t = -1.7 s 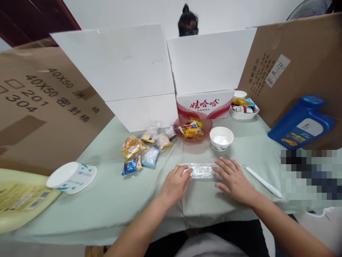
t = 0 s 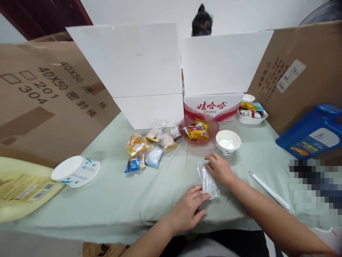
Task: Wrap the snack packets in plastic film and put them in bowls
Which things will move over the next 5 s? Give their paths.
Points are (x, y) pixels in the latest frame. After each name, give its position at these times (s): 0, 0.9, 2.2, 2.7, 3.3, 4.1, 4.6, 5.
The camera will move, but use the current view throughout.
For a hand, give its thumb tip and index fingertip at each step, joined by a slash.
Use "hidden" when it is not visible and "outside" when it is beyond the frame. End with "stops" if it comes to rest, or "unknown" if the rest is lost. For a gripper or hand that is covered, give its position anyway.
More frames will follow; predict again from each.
clear plastic film sheet: (207, 180) (205, 181) (201, 174) hidden hidden hidden hidden hidden
clear plastic film sheet: (167, 141) (167, 141) (167, 141) (167, 141) (167, 139) (194, 164) (198, 177) (199, 174)
yellow snack packet: (168, 142) (168, 142) (168, 142) (168, 142) (169, 141) (195, 165) (199, 179) (201, 175)
left hand: (203, 213)/(212, 196) (199, 185)/(202, 185) (194, 181)/(201, 177) (195, 181)/(200, 180) (170, 144)/(170, 136) (187, 162)/(192, 159) (198, 186)/(193, 163) (189, 176)/(188, 173)
right hand: (206, 164)/(204, 161) (210, 196)/(205, 182) (208, 173)/(200, 170) (213, 148)/(221, 149) (247, 177)/(245, 171) (248, 176)/(242, 170) (210, 184)/(200, 178) (239, 173)/(232, 169)

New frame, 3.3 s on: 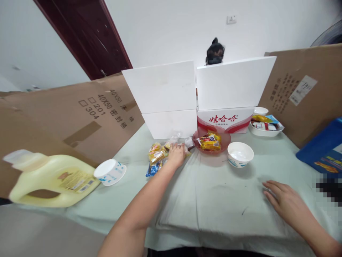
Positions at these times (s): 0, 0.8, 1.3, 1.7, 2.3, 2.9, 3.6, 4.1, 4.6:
clear plastic film sheet: (182, 148) (207, 172) (211, 186) (212, 182) (209, 188) (217, 204) (219, 208) (214, 196) (216, 201)
yellow snack packet: (183, 150) (208, 174) (212, 188) (214, 185) (213, 187) (225, 189) (224, 190) (198, 142) (198, 137)
left hand: (185, 153)/(184, 146) (200, 170)/(206, 168) (212, 195)/(206, 171) (203, 184)/(202, 181) (191, 180)/(192, 180) (196, 225)/(205, 228) (220, 200)/(226, 189) (200, 143)/(196, 140) (207, 192)/(207, 179)
right hand: (264, 191)/(262, 185) (264, 190)/(257, 183) (223, 193)/(213, 187) (254, 186)/(246, 182) (228, 184)/(223, 181) (245, 215)/(235, 201) (233, 193)/(227, 181) (228, 202)/(225, 182) (225, 207)/(226, 182)

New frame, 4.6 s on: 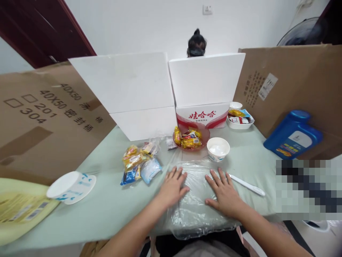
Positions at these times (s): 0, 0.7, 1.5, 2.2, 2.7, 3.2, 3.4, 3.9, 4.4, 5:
clear plastic film sheet: (197, 198) (200, 196) (195, 195) (204, 193) (194, 192) (197, 195) (197, 192) (195, 188) (197, 188) (211, 210)
left hand: (189, 191)/(189, 177) (174, 226)/(180, 205) (168, 184)/(168, 180) (190, 199)/(192, 185) (180, 203)/(180, 190) (164, 216)/(170, 214) (164, 202)/(168, 200) (168, 182)/(169, 178) (188, 202)/(185, 182) (204, 228)/(211, 215)
right hand: (206, 201)/(206, 177) (233, 196)/(226, 184) (220, 180)/(219, 173) (223, 180)/(220, 172) (212, 202)/(208, 182) (231, 212)/(225, 210) (230, 199)/(225, 198) (222, 181)/(222, 177) (214, 217)/(209, 185) (235, 240)/(221, 242)

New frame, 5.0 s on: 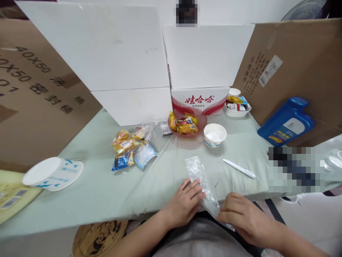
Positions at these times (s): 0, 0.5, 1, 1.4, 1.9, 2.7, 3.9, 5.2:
clear plastic film sheet: (206, 191) (200, 179) (199, 177) (202, 181) (201, 180) (196, 172) (212, 133) hidden
clear plastic film sheet: (144, 156) (144, 156) (144, 156) (144, 156) (144, 156) (144, 156) (144, 156) (193, 171)
light blue snack packet: (144, 156) (144, 156) (144, 156) (144, 156) (144, 156) (144, 156) (144, 156) (192, 171)
left hand: (199, 206)/(206, 195) (195, 206)/(197, 178) (197, 212)/(204, 200) (192, 180)/(197, 178) (193, 178)/(193, 176) (188, 178)/(196, 179) (188, 171)/(188, 175) (190, 178)/(188, 164)
right hand: (229, 216)/(216, 218) (194, 166)/(191, 161) (193, 165)/(192, 161) (194, 166)/(193, 158) (213, 209)/(201, 197) (199, 166)/(198, 167) (216, 136)/(210, 133) (214, 172)/(207, 166)

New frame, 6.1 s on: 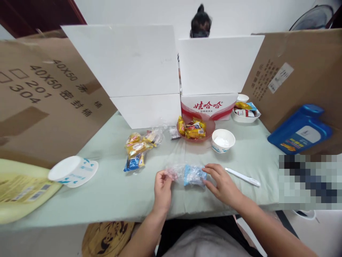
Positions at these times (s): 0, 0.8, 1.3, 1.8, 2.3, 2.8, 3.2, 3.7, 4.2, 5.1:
clear plastic film sheet: (188, 175) (199, 177) (194, 198) (190, 200) (200, 193) (200, 190) (191, 182) (193, 184) (196, 186) (194, 179)
light blue snack packet: (194, 176) (196, 176) (195, 179) (194, 179) (197, 149) (207, 128) stops
left hand: (169, 174)/(168, 173) (176, 191)/(184, 189) (182, 237)/(181, 221) (184, 184)/(185, 175) (190, 199)/(185, 171) (190, 199)/(187, 176) (180, 178)/(178, 165) (164, 223)/(173, 207) (164, 192)/(167, 193) (187, 187)/(188, 170)
right hand: (206, 181)/(201, 170) (236, 173)/(233, 168) (214, 210)/(216, 208) (204, 186)/(198, 175) (204, 152)/(201, 145) (197, 156)/(196, 153) (199, 189)/(202, 164) (229, 218)/(216, 194) (232, 192)/(225, 191) (203, 186)/(202, 166)

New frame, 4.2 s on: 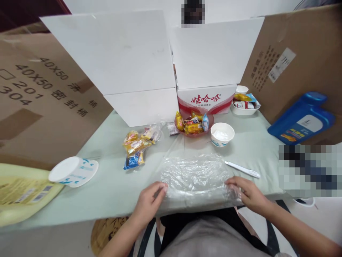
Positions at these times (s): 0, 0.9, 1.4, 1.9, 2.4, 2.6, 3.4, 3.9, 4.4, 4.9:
clear plastic film sheet: (196, 181) (194, 173) (186, 179) (181, 187) (195, 187) (194, 181) (195, 180) (221, 184) (207, 183) (204, 176)
left hand: (165, 188)/(167, 189) (188, 182)/(188, 165) (164, 190)/(167, 182) (159, 210)/(165, 195) (163, 204)/(168, 204) (163, 189)/(166, 188) (181, 184)/(182, 178) (200, 175)/(202, 168) (200, 198)/(209, 184) (200, 201)/(209, 196)
right hand: (231, 185)/(225, 184) (203, 180)/(202, 161) (221, 194)/(214, 174) (203, 192)/(197, 174) (230, 193)/(224, 194) (228, 183)/(221, 182) (218, 205)/(209, 179) (248, 213)/(238, 208) (228, 199)/(215, 202) (197, 161)/(195, 158)

